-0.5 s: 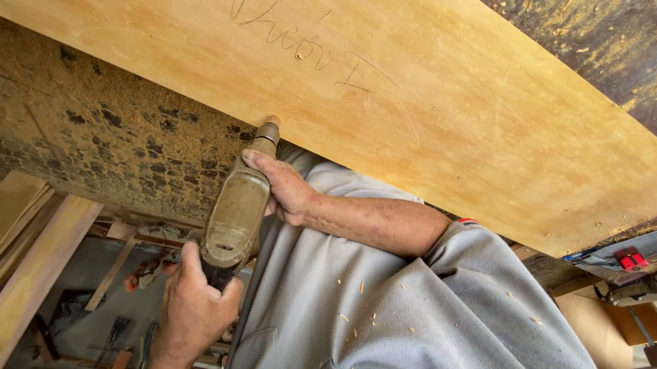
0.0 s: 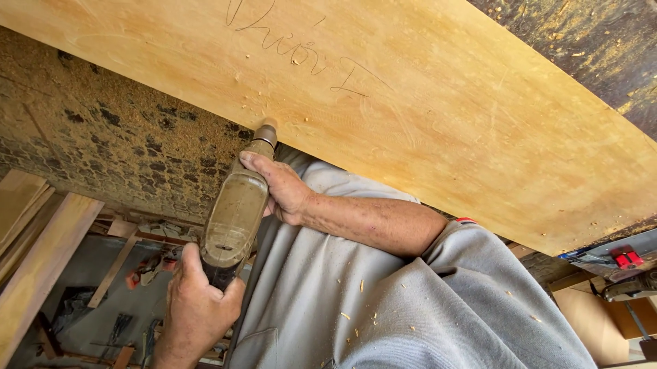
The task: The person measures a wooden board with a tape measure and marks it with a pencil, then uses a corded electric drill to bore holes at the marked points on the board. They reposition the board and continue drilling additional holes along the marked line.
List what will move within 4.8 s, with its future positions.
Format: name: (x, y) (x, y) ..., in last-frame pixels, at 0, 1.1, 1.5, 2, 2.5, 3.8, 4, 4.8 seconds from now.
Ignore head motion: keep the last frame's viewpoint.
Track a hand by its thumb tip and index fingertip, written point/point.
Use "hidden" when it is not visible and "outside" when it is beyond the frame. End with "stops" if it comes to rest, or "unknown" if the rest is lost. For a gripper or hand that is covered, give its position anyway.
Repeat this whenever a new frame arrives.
olive-green corded electric drill: (236, 209) (227, 220) (240, 212) (230, 222) (234, 180) (241, 160) (238, 153) (213, 150)
left hand: (232, 278)/(200, 247) (224, 287)/(196, 264) (232, 278)/(204, 248) (219, 296)/(188, 274) (216, 263)/(182, 232) (214, 252)/(179, 217) (214, 246)/(178, 209) (178, 260)/(138, 226)
right hand: (247, 152)/(239, 169) (241, 163)/(232, 179) (252, 155)/(243, 173) (250, 157)/(235, 174) (265, 112)/(247, 127) (278, 93)/(253, 108) (276, 91)/(250, 106) (277, 74)/(241, 83)

